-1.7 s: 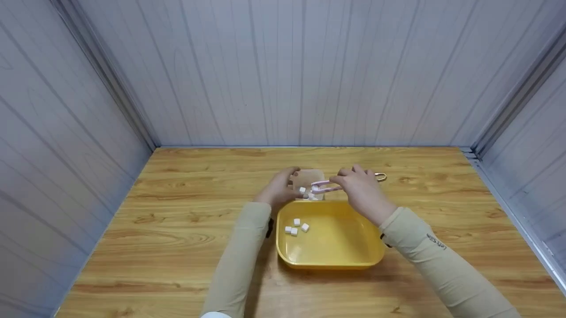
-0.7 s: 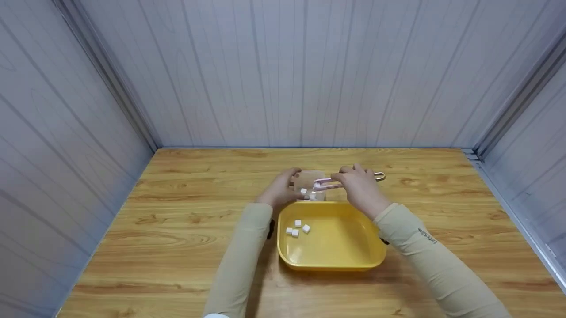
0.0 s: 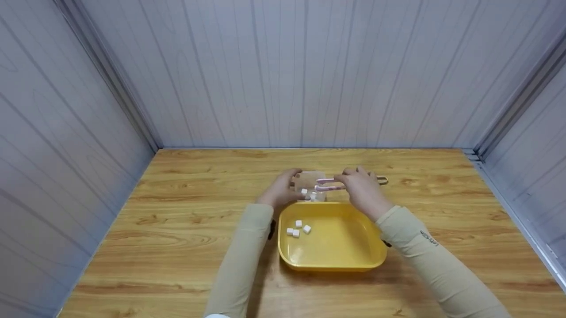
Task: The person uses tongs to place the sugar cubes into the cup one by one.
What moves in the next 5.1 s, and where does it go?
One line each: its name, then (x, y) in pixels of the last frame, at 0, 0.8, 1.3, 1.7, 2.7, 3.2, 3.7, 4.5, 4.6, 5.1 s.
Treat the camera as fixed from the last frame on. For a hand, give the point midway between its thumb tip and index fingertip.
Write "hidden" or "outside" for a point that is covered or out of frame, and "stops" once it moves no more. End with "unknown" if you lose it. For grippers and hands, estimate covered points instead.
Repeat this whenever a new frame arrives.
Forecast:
pink-tipped metal tongs: (345, 183) (346, 184) (347, 183) (348, 183) (351, 191) (345, 196) (337, 206) (335, 215) stops
right hand: (339, 182) (340, 181) (341, 182) (341, 182) (342, 190) (335, 196) (327, 206) (326, 215) stops

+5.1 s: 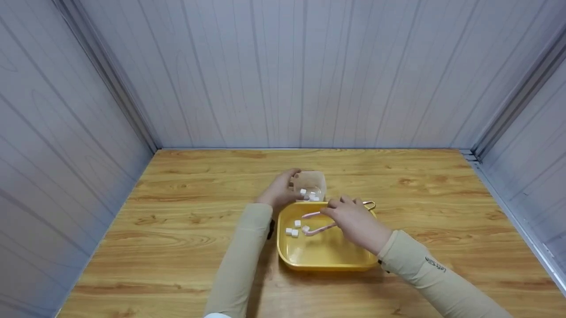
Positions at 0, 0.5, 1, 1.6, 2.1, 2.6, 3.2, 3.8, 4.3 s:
pink-tipped metal tongs: (335, 216) (333, 220) (333, 221) (332, 222) (333, 222) (333, 223) (340, 219) (345, 211) (345, 201)
white sugar cube: (306, 229) (306, 229) (306, 229) (307, 234) (308, 236) (308, 236) (315, 232) (318, 223) (316, 211)
right hand: (328, 217) (327, 224) (326, 224) (324, 225) (324, 225) (324, 225) (331, 223) (336, 214) (337, 204)

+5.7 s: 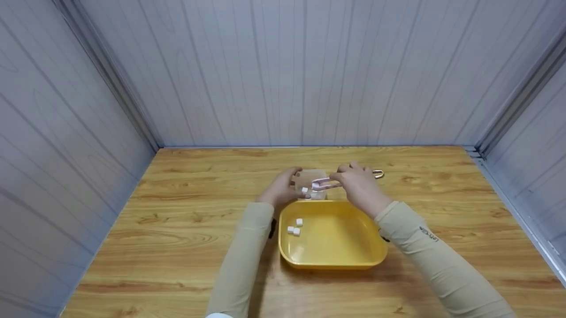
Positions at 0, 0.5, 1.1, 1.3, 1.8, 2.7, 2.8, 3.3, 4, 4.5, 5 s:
pink-tipped metal tongs: (342, 181) (343, 182) (344, 183) (344, 182) (345, 181) (347, 181) (344, 183) (335, 191) (327, 199) (325, 204) (320, 213)
right hand: (336, 180) (336, 182) (337, 182) (337, 182) (338, 180) (339, 180) (337, 182) (326, 190) (319, 198) (316, 202) (312, 212)

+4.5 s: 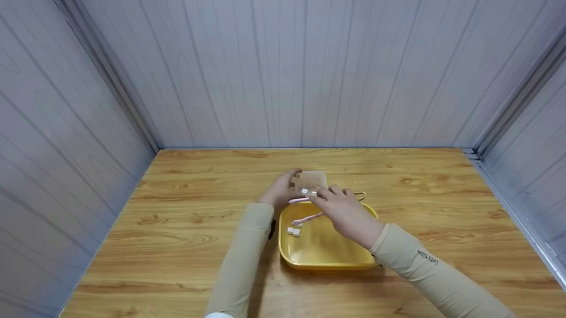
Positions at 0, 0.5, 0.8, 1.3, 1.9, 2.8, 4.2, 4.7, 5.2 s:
pink-tipped metal tongs: (325, 205) (320, 213) (318, 217) (318, 219) (316, 221) (316, 223) (319, 219) (325, 216) (332, 209)
white sugar cube: (296, 232) (296, 232) (296, 232) (296, 232) (296, 232) (298, 237) (301, 235) (304, 232) (307, 223)
white sugar cube: (290, 230) (290, 230) (290, 230) (290, 230) (290, 230) (292, 238) (296, 235) (301, 233) (304, 235)
right hand: (316, 203) (311, 213) (309, 217) (309, 220) (309, 221) (306, 227) (311, 223) (315, 220) (322, 214)

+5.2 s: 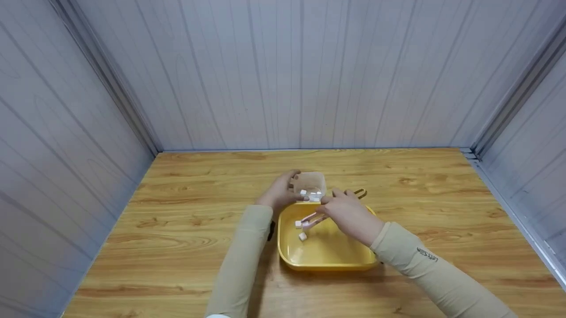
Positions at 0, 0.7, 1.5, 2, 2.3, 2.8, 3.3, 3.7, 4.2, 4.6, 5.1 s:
pink-tipped metal tongs: (331, 209) (340, 191) (343, 180) (342, 182) (342, 183) (343, 182) (345, 181) (346, 183) (342, 189) (340, 196) (336, 207)
white sugar cube: (306, 224) (313, 202) (317, 187) (317, 188) (317, 188) (309, 189) stops
right hand: (321, 215) (330, 194) (334, 181) (333, 182) (334, 182) (336, 182) (338, 179) (338, 182) (334, 189) (331, 195) (327, 209)

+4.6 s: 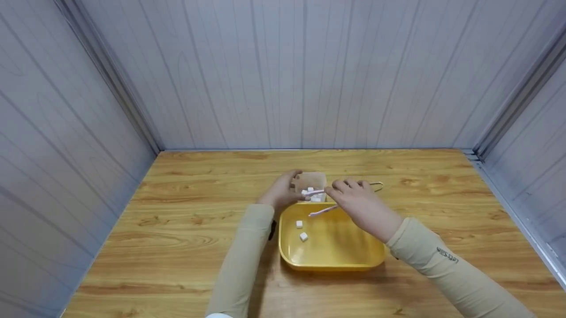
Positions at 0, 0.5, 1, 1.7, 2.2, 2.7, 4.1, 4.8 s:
pink-tipped metal tongs: (341, 196) (337, 207) (331, 218) (329, 220) (328, 222) (329, 222) (330, 224) (338, 212)
white sugar cube: (303, 237) (303, 237) (303, 237) (303, 237) (303, 237) (305, 239) (306, 241) (314, 228)
right hand: (332, 196) (327, 210) (322, 221) (320, 223) (319, 224) (319, 226) (318, 230) (328, 218)

